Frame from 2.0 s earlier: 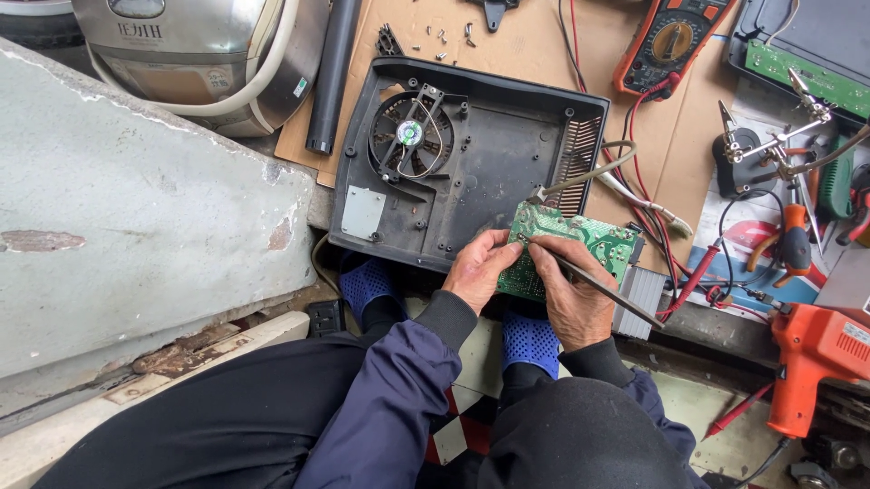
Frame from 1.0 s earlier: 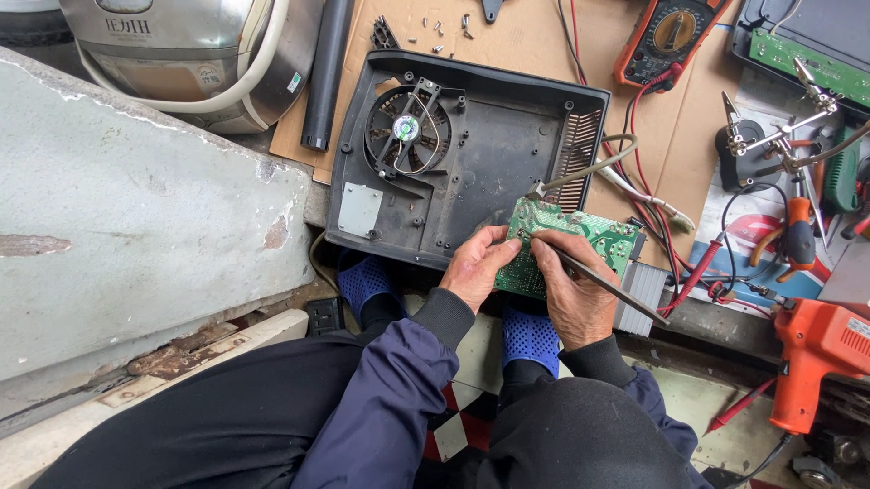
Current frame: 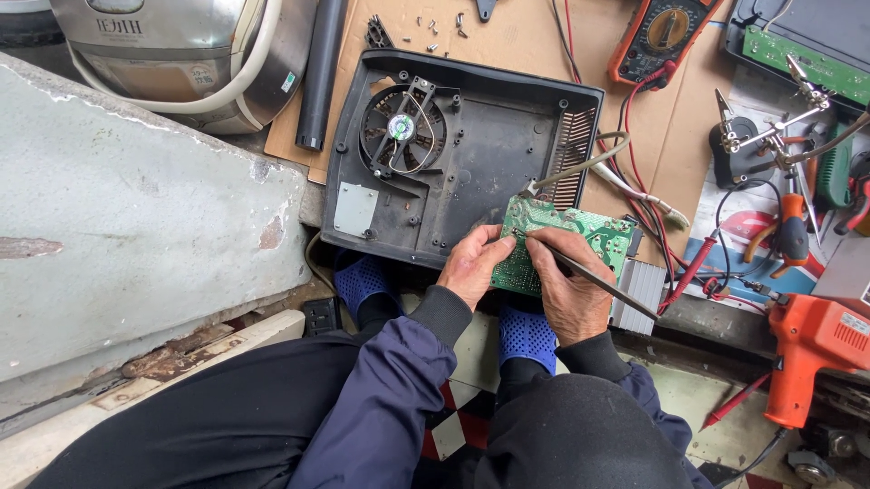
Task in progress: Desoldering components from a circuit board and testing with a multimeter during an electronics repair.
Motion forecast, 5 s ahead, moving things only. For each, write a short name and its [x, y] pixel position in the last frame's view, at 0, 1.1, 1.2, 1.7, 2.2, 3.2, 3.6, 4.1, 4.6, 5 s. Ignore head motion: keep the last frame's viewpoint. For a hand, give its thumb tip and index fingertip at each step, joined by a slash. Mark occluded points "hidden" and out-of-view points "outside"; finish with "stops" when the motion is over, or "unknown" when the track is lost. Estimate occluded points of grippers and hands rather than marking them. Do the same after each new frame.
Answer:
long metal tweezers: [595, 278] [604, 278] [608, 279] [603, 277] [608, 274] [598, 280] [598, 283] [596, 284] [606, 282] [613, 283]

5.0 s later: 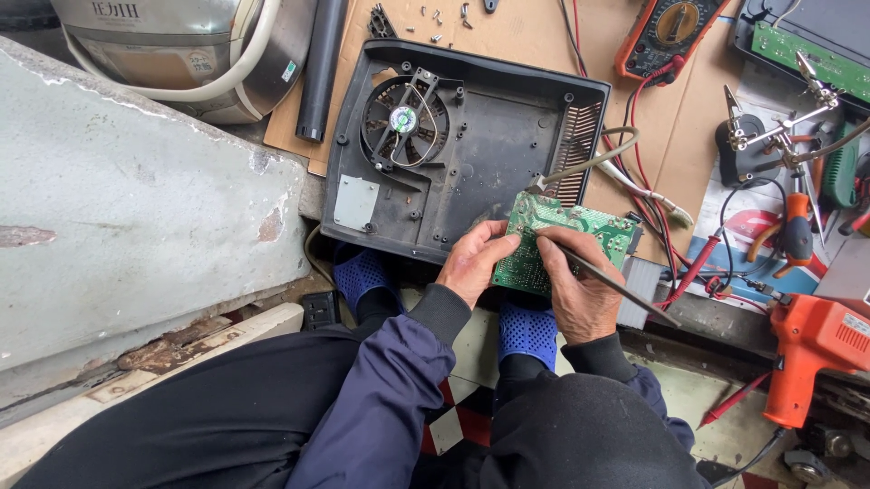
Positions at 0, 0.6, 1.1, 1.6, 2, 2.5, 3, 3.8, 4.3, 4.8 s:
green circuit board with heatsink: [567, 247] [549, 257] [543, 250] [549, 238] [551, 238] stops
long metal tweezers: [614, 284] [721, 282] [716, 231] stops
small dark electronic component: hidden hidden hidden hidden hidden [623, 270] [547, 317] [547, 310] [594, 315] [540, 247]
left hand: [516, 239]/[517, 227] [498, 242]/[499, 231] [492, 222]/[490, 209] [503, 210]/[493, 200] [505, 216]/[500, 209] [509, 275]/[516, 242] [540, 333]/[542, 303] [532, 304]/[532, 286] [568, 327]/[582, 304] [529, 257]/[535, 240]
right hand: [542, 241]/[543, 234] [689, 286]/[666, 322] [866, 310]/outside [704, 237]/[694, 220] [626, 210]/[620, 192] [633, 285]/[629, 263] [562, 331]/[556, 317] [568, 327]/[559, 310] [610, 330]/[596, 328] [785, 255]/[765, 256]

